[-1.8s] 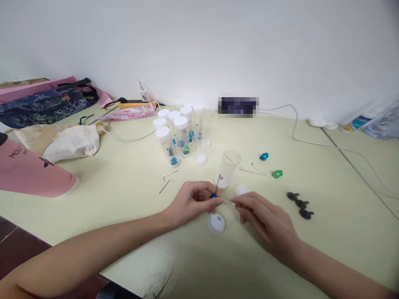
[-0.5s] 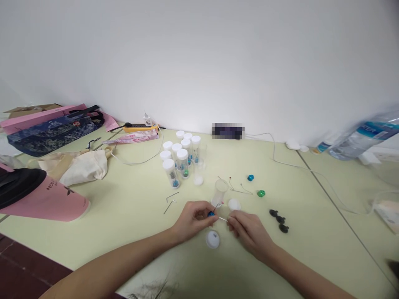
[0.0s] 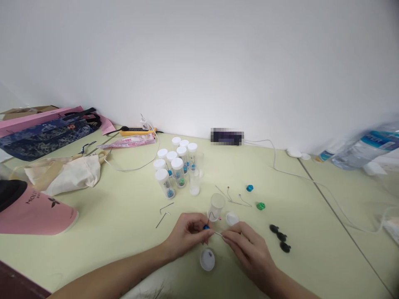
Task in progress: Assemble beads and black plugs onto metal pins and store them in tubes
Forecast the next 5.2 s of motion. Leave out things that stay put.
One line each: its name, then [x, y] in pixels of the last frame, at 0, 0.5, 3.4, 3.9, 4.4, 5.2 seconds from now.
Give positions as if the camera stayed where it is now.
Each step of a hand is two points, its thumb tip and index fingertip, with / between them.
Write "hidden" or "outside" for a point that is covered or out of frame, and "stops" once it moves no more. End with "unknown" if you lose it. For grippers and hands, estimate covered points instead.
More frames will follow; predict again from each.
blue metal bead with wire pins: [206, 227] [206, 232] [172, 198] [186, 212] [201, 235] [220, 270]
black plug: [274, 228] [274, 228] [274, 228] [275, 229] [275, 230] [233, 242]
small metal hex key: [219, 234] [217, 237] hidden [216, 194] hidden hidden
left hand: [215, 232]/[211, 236] [214, 238]/[212, 233] [168, 195]/[175, 193] [190, 215]/[188, 209] [205, 241]/[206, 234] [228, 286]/[230, 279]

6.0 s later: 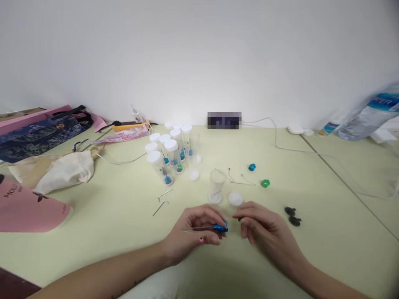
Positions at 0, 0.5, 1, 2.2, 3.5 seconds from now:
blue metal bead with wire pins: [220, 228] [221, 233] [224, 235] [227, 245] [221, 231]
black plug: [241, 219] [239, 238] [240, 240] [243, 250] [235, 236]
left hand: [223, 243]/[224, 226] [224, 245]/[225, 228] [229, 246]/[229, 231] [230, 257]/[231, 240] [222, 238]/[223, 227]
right hand: [242, 216]/[234, 220] [243, 241]/[234, 236] [245, 242]/[239, 238] [245, 237]/[236, 235] [262, 248]/[231, 234]

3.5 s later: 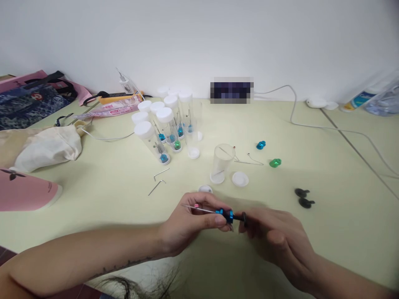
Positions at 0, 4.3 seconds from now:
blue metal bead with wire pins: [225, 215] [243, 204]
black plug: [241, 219] [254, 204]
left hand: [227, 222]/[228, 211] [141, 270]/[153, 273]
right hand: [278, 238]/[237, 217] [249, 195]/[242, 205]

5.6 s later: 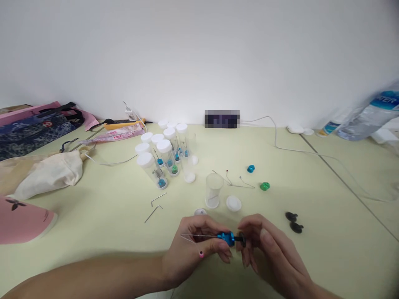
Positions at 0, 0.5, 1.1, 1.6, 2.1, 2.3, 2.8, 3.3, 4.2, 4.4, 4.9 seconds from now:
blue metal bead with wire pins: [226, 238] [224, 233] [230, 247] [225, 238] [230, 246] [228, 238] [228, 240] [226, 238] [226, 237] [228, 242] [226, 237]
left hand: [231, 246]/[229, 235] [228, 240]/[224, 231] [235, 260]/[231, 244] [231, 245]/[227, 234] [234, 256]/[230, 243] [231, 250]/[229, 236] [233, 253]/[229, 236] [232, 251]/[229, 236] [231, 252]/[230, 236] [232, 257]/[232, 238] [230, 250]/[229, 236]
right hand: [258, 228]/[237, 231] [258, 230]/[236, 231] [243, 239]/[249, 274] [239, 243]/[239, 243] [242, 244]/[245, 262] [240, 244]/[237, 239] [240, 242]/[237, 240] [255, 230]/[235, 233] [262, 229]/[236, 226] [255, 231]/[243, 258] [239, 241]/[238, 247]

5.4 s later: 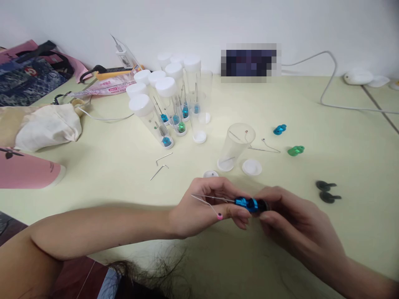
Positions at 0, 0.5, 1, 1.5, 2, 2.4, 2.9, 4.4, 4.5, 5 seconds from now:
blue metal bead with wire pins: [247, 204] [247, 205] [248, 206] [247, 204] [245, 201] [246, 202] [244, 197] [247, 202] [246, 199] [237, 192]
black plug: [262, 206] [262, 206] [263, 208] [262, 206] [261, 204] [261, 205] [259, 200] [259, 203] [258, 200] [249, 196]
left hand: [252, 217]/[250, 202] [254, 219]/[251, 202] [255, 221]/[251, 203] [253, 218]/[252, 201] [250, 214]/[249, 198] [250, 214]/[249, 198] [249, 207]/[248, 197] [255, 212]/[247, 201] [253, 207]/[244, 198] [247, 199]/[240, 193]
right hand: [259, 209]/[253, 210] [257, 210]/[255, 212] [261, 211]/[259, 220] [259, 209]/[257, 215] [263, 198]/[254, 218] [266, 202]/[257, 220] [256, 205]/[252, 200] [259, 204]/[256, 213] [257, 203]/[252, 204] [246, 198]/[248, 199]

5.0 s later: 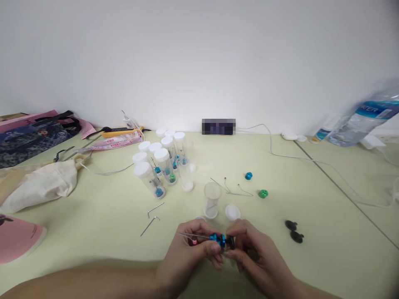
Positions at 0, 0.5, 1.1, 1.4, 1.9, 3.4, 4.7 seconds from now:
left hand: [225, 246]/[221, 241] [230, 253]/[224, 242] [227, 252]/[224, 241] stops
right hand: [228, 245]/[231, 247] [233, 241]/[238, 263] [236, 241]/[237, 259] [236, 243]/[229, 239] [238, 240]/[231, 244] [256, 233]/[236, 243] [239, 238]/[241, 267]

